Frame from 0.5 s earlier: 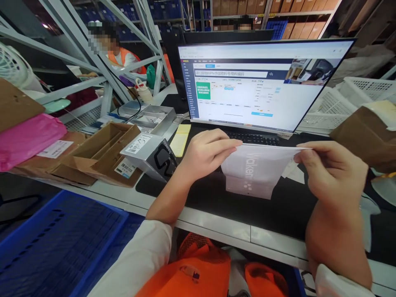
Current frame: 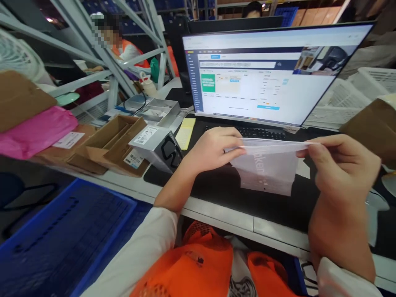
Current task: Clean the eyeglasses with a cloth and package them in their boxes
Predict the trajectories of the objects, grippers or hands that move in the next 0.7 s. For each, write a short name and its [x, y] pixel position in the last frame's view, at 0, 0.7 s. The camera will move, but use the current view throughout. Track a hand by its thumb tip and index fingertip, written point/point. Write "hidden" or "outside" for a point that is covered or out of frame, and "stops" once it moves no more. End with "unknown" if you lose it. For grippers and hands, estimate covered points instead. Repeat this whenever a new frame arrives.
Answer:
frosted Wakening plastic pouch: [267, 167] [201, 198]
left hand: [249, 154]/[244, 153] [185, 163]/[184, 166]
right hand: [308, 146]/[305, 146] [286, 151]/[283, 147]

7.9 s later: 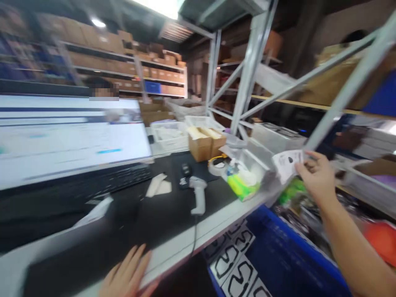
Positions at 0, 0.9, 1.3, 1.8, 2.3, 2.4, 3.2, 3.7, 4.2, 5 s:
white product label sticker: [288, 164] [3, 231] [6, 242] [0, 234] outside outside outside outside [40, 185] hidden
left hand: [147, 281]/[152, 257] outside outside/[9, 198] outside outside outside outside outside outside outside
right hand: [294, 163]/[299, 154] [19, 200]/[18, 196] [7, 213]/[13, 215] [16, 211]/[10, 200] outside outside outside outside [51, 179]/[47, 177] unknown

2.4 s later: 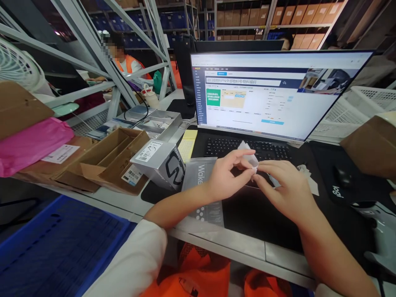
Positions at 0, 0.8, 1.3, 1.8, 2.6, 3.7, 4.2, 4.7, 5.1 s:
frosted Wakening plastic pouch: [202, 181] [202, 181] [202, 181] [202, 181] [202, 181] [202, 181] [202, 181] [202, 181] [215, 205]
white product label sticker: [249, 158] [259, 175] [260, 187] [307, 157] hidden hidden hidden hidden [283, 169]
white label backing paper: [247, 152] [255, 167] [259, 188] [238, 140] [201, 150] [194, 149] [207, 123] [196, 138] [204, 153]
left hand: [255, 171]/[255, 153] [252, 171]/[254, 153] [250, 171]/[251, 147] [216, 139]/[224, 137] [199, 139]/[200, 138] [205, 157]/[199, 154] [203, 128]/[201, 124] [204, 147]/[194, 134] [211, 195]/[210, 189]
right hand: [257, 175]/[255, 170] [261, 173]/[255, 169] [262, 173]/[259, 173] [319, 155]/[325, 154] unknown

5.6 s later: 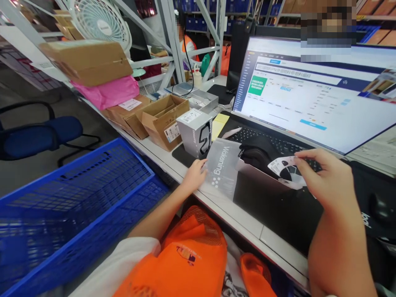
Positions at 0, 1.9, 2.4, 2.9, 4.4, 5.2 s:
frosted Wakening plastic pouch: [222, 167] [286, 183] [286, 183] [286, 183] [231, 167] [217, 162]
white product label sticker: [283, 166] hidden hidden outside [382, 168] [213, 174]
white label backing paper: [231, 133] [228, 133] [269, 179] [279, 174] [276, 174] [276, 174]
left hand: [206, 171]/[208, 160] [223, 136]/[224, 136] [266, 189]/[266, 187] [287, 174]/[288, 166] [260, 172]/[274, 162] [214, 181]/[213, 182]

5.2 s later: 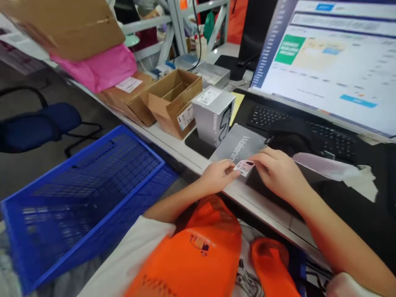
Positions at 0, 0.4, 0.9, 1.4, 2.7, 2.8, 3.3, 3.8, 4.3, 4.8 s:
white product label sticker: [244, 167] [227, 170] [213, 170] [212, 169] [213, 170] [213, 169] [207, 171] stops
left hand: [239, 173]/[236, 174] [220, 174]/[220, 179] [206, 174]/[205, 181] [206, 173]/[207, 179] [205, 172]/[206, 178] [205, 172]/[206, 178] [204, 172]/[207, 177] [204, 171]/[206, 178] [195, 169]/[198, 173] [206, 180]/[210, 167]
right hand: [255, 164]/[248, 164] [237, 164]/[232, 158] [217, 160]/[218, 163] [217, 159]/[219, 162] [217, 159]/[222, 159] [217, 161]/[225, 158] [213, 187]/[211, 159] [211, 191]/[208, 164] [210, 194]/[205, 172] [217, 181]/[209, 171]

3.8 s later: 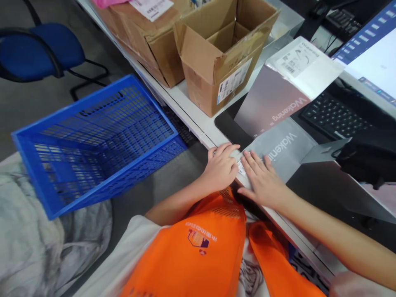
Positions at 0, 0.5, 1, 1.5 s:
left hand: [235, 164]/[234, 171] [226, 159]/[226, 163] [235, 174]/[241, 159] [225, 176]/[234, 170]
right hand: [237, 188]/[241, 157] [234, 190]/[234, 163] [249, 181]/[240, 165] [248, 177]/[256, 154]

